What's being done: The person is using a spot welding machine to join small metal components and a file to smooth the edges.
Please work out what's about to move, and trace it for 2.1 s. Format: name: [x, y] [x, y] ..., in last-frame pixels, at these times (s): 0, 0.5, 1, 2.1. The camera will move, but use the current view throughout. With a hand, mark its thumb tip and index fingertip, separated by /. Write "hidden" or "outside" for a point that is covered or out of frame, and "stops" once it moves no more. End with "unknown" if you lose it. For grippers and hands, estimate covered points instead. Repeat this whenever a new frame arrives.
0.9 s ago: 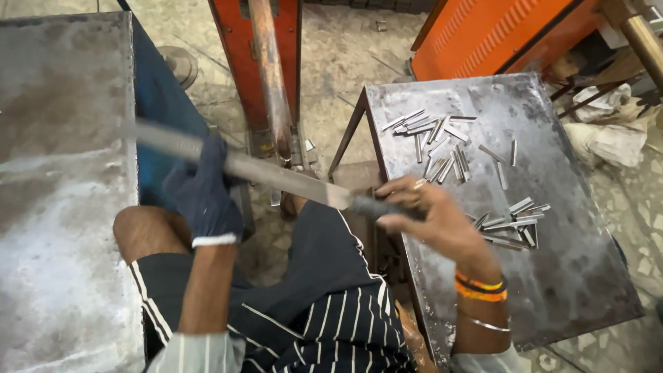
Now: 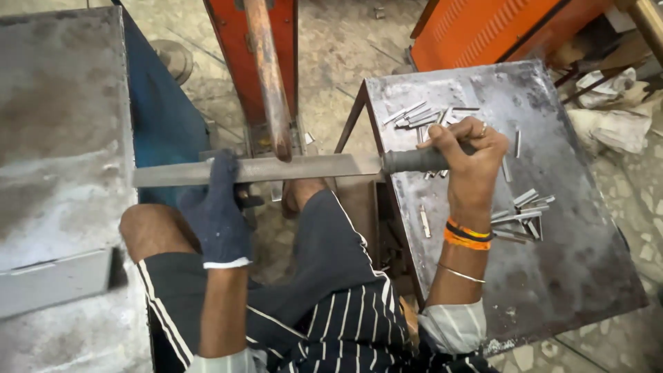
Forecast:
flat metal file with black handle: [302, 168] [315, 168] [286, 173] [304, 150]
left hand: [216, 157]/[227, 165] [228, 152]/[237, 159] [192, 153]/[208, 166] [222, 138]/[233, 148]
right hand: [426, 132]/[431, 151] [450, 130]/[456, 147] [417, 130]/[430, 135] [446, 104]/[468, 104]

